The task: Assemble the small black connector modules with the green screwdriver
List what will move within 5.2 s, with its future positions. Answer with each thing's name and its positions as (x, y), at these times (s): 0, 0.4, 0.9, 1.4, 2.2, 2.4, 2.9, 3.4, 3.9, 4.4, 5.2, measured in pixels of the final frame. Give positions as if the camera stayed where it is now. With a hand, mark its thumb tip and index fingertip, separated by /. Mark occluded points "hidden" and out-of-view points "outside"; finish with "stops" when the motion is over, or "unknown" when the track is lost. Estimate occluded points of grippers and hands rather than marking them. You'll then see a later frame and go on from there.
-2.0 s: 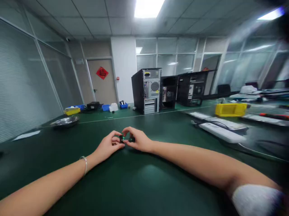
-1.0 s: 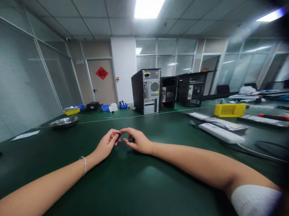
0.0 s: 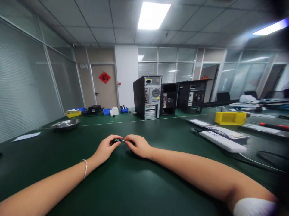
small black connector module: (116, 140) (118, 142) (120, 143) (118, 142) (119, 142) (120, 141) (120, 143) (120, 143) (121, 148) hidden hidden
left hand: (121, 142)/(123, 139) (122, 144)/(124, 141) (123, 145)/(124, 141) (122, 142)/(123, 138) (124, 144)/(124, 139) (123, 143)/(123, 141) (124, 145)/(124, 142) (123, 146)/(124, 143) (125, 146)/(126, 145) (126, 148)/(130, 152) (126, 149)/(128, 154)

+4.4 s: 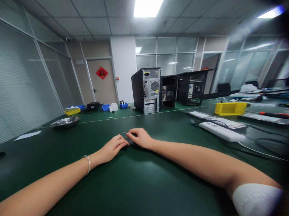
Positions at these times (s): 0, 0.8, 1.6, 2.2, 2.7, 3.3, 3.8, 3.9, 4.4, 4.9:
small black connector module: hidden hidden (120, 143) (121, 138) (120, 140) (121, 138) (120, 141) (119, 138) stops
small green screwdriver: (132, 134) (131, 135) (130, 139) (130, 137) (129, 138) (130, 137) (129, 140) (129, 139) (130, 134) (130, 137)
left hand: (126, 142)/(130, 146) (126, 143)/(128, 148) (124, 146)/(123, 142) (123, 142)/(122, 136) (124, 145)/(123, 137) (124, 141)/(125, 134) (122, 141)/(124, 137) (122, 139)/(124, 137) (120, 136)/(123, 135) (121, 137)/(124, 135)
right hand: (127, 134)/(128, 139) (126, 136)/(127, 140) (128, 146)/(124, 139) (126, 141)/(124, 132) (125, 142)/(122, 133) (125, 141)/(122, 133) (124, 143)/(120, 137) (124, 142)/(120, 136) (124, 135)/(125, 136) (125, 137)/(128, 141)

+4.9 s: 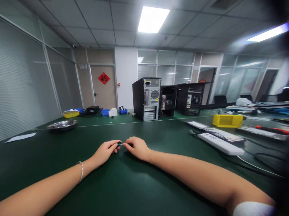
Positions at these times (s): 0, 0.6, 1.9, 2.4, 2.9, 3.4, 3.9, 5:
right hand: (123, 144)/(126, 149) (130, 131)/(132, 140) (126, 141)/(124, 141) (126, 144)/(124, 146) (125, 144)/(123, 144) (123, 145)/(120, 145) stops

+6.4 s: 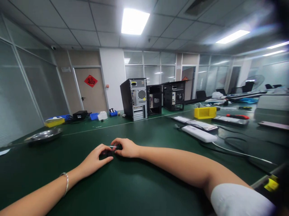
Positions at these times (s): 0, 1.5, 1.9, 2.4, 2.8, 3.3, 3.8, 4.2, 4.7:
small black connector module: (109, 152) (109, 149) (109, 147) (106, 150) (107, 150) (106, 148) stops
left hand: (113, 157)/(113, 152) (111, 155)/(111, 146) (110, 151)/(112, 143) (108, 145)/(112, 142) (110, 147)/(112, 144) (108, 144)/(110, 143) (109, 148)/(108, 144) (109, 148)/(108, 144) (110, 150)/(108, 146)
right hand: (116, 152)/(111, 146) (111, 151)/(110, 140) (111, 151)/(109, 141) (112, 147)/(111, 140) (113, 147)/(111, 141) (110, 149)/(110, 145) (113, 147)/(108, 144) (113, 147)/(107, 147) (114, 148)/(108, 148)

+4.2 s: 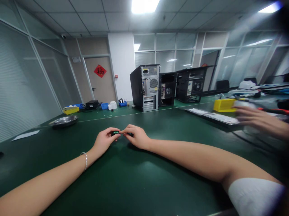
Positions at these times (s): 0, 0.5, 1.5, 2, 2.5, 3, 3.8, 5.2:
small black connector module: (116, 133) (117, 134) (118, 133) (118, 135) (115, 132) (118, 135) (119, 136) (119, 139)
left hand: (121, 135)/(120, 131) (122, 137)/(120, 133) (119, 132)/(120, 129) (119, 135)/(120, 131) (120, 136)/(117, 131) (121, 136)/(120, 132) (121, 137)/(119, 133) (122, 144)/(122, 137)
right hand: (125, 135)/(119, 134) (125, 135)/(120, 135) (124, 135)/(120, 134) (124, 135)/(121, 134) (125, 135)/(121, 135) (126, 136)/(122, 136) (125, 136)/(122, 137) (126, 144)/(123, 137)

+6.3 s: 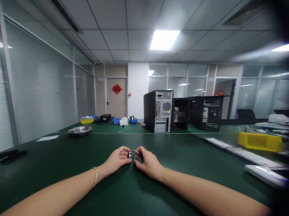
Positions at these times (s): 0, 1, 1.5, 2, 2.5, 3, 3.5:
left hand: (132, 162)/(131, 153) (132, 166)/(133, 155) (134, 159)/(134, 155) (131, 155)/(133, 153) (134, 160)/(135, 155) (132, 156)/(134, 153) (133, 158)/(134, 155)
right hand: (137, 163)/(136, 156) (135, 161)/(134, 155) (135, 160)/(132, 156) (137, 157)/(133, 155) (135, 158)/(134, 155) (136, 155)/(136, 161) (135, 155)/(136, 162)

